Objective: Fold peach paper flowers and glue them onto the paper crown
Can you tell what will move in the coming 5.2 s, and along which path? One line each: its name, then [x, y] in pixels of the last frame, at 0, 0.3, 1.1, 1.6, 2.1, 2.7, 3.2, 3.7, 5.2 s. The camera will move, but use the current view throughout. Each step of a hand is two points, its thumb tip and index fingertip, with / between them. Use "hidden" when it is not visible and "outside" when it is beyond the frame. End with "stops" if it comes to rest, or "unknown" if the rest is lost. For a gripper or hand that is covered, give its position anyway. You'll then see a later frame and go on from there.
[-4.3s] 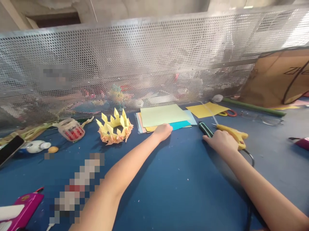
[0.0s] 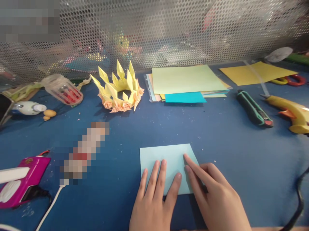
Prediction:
light blue paper sheet: [169, 168] [168, 169] [168, 169] [167, 166] [166, 163] [166, 162] [165, 162] [163, 160] [159, 134]
green and black utility knife: [254, 108] [254, 108] [254, 108] [254, 108] [254, 108] [254, 108] [254, 108] [254, 108] [233, 110]
left hand: [175, 202]/[181, 174] [169, 192]/[181, 174] [172, 191]/[189, 177] [173, 198]/[188, 179] outside/[167, 192] outside/[157, 193] [146, 229]/[147, 193] unknown
right hand: [188, 171]/[184, 156] [188, 172]/[184, 156] [187, 171]/[185, 156] [192, 176]/[187, 158] [190, 179]/[187, 158] [192, 184]/[187, 160] [211, 186]/[193, 164] unknown

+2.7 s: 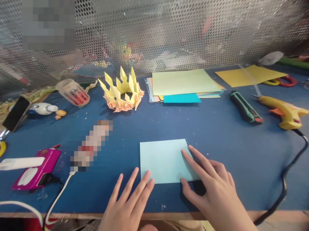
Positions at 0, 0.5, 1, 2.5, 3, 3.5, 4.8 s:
light blue paper sheet: [167, 161] [165, 161] [164, 159] [159, 134] [157, 142] [157, 142] [158, 150]
green and black utility knife: [246, 107] [246, 107] [246, 107] [226, 109] [230, 99] [239, 96] [246, 100]
left hand: [155, 221]/[154, 181] [144, 214]/[146, 181] unknown
right hand: [186, 174]/[182, 152] [203, 175]/[187, 156] unknown

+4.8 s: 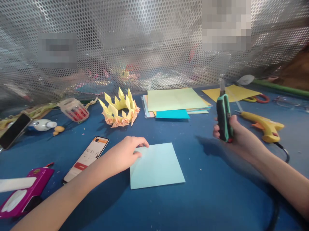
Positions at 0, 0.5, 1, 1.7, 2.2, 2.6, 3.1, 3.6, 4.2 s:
light blue paper sheet: [155, 166] [154, 161] [153, 142] [153, 147] [154, 149] [154, 150] [155, 153] stops
green and black utility knife: [224, 117] [221, 125] [218, 130] [203, 149] [197, 150] [200, 153] [199, 149] [199, 153] [201, 154]
left hand: [140, 152]/[149, 149] [140, 147]/[144, 148] [142, 138]/[133, 143] [139, 141]/[141, 132] [164, 174]/[167, 149] [165, 171]/[169, 155] [168, 170]/[166, 147] [166, 162]/[172, 150] [165, 161]/[173, 150]
right hand: [229, 115]/[215, 122] [219, 120]/[215, 127] [213, 125]/[215, 140] [201, 153]/[198, 141] [198, 151]/[190, 144] [198, 157]/[191, 146] [197, 153]/[187, 143] [197, 156]/[185, 147] [195, 160]/[191, 150]

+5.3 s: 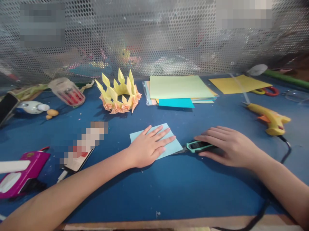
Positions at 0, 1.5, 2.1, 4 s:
green and black utility knife: [204, 146] [195, 149] [185, 151] [252, 134]
left hand: [166, 148]/[175, 137] [166, 147]/[174, 136] [166, 146]/[173, 135] [169, 158]/[173, 141]
right hand: [199, 151]/[195, 140] [190, 156]/[185, 143] [183, 158]/[178, 146] [237, 132]/[240, 125]

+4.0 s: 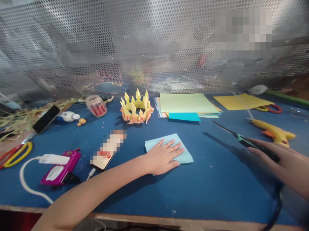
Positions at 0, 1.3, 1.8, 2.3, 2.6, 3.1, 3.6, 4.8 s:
light blue paper sheet: [169, 151] [174, 182] [170, 176] stops
green and black utility knife: [256, 147] [240, 146] stops
left hand: [180, 164]/[183, 150] [154, 198]/[163, 191] [176, 221]/[177, 193] [165, 213]/[169, 186] [169, 217]/[169, 186] [162, 212]/[159, 184] [166, 214]/[162, 183] [164, 207]/[167, 181]

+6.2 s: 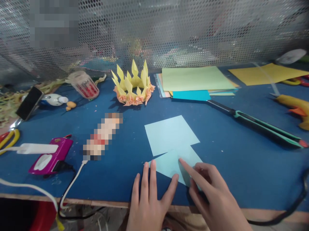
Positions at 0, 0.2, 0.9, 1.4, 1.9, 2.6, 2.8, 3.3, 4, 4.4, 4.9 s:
light blue paper sheet: [176, 164] [177, 165] [178, 166] [176, 164] [183, 156] [172, 160] [171, 150] [169, 147] stops
left hand: [167, 188]/[180, 173] [164, 189]/[174, 170] [158, 225]/[144, 167] [160, 197]/[149, 160] [157, 159]/[170, 137] [185, 192]/[173, 144] [179, 173]/[172, 144] [170, 155]/[169, 140] [167, 156]/[172, 132] [167, 155]/[170, 134] [164, 157]/[172, 145]
right hand: [190, 182]/[180, 160] [198, 185]/[183, 165] [197, 188]/[189, 162] [190, 182]/[180, 163] [181, 138]/[173, 133] [200, 170]/[188, 167] [195, 159]/[188, 162] [191, 152]/[175, 154] [188, 150]/[175, 151] [188, 151]/[171, 152] [188, 152]/[171, 153]

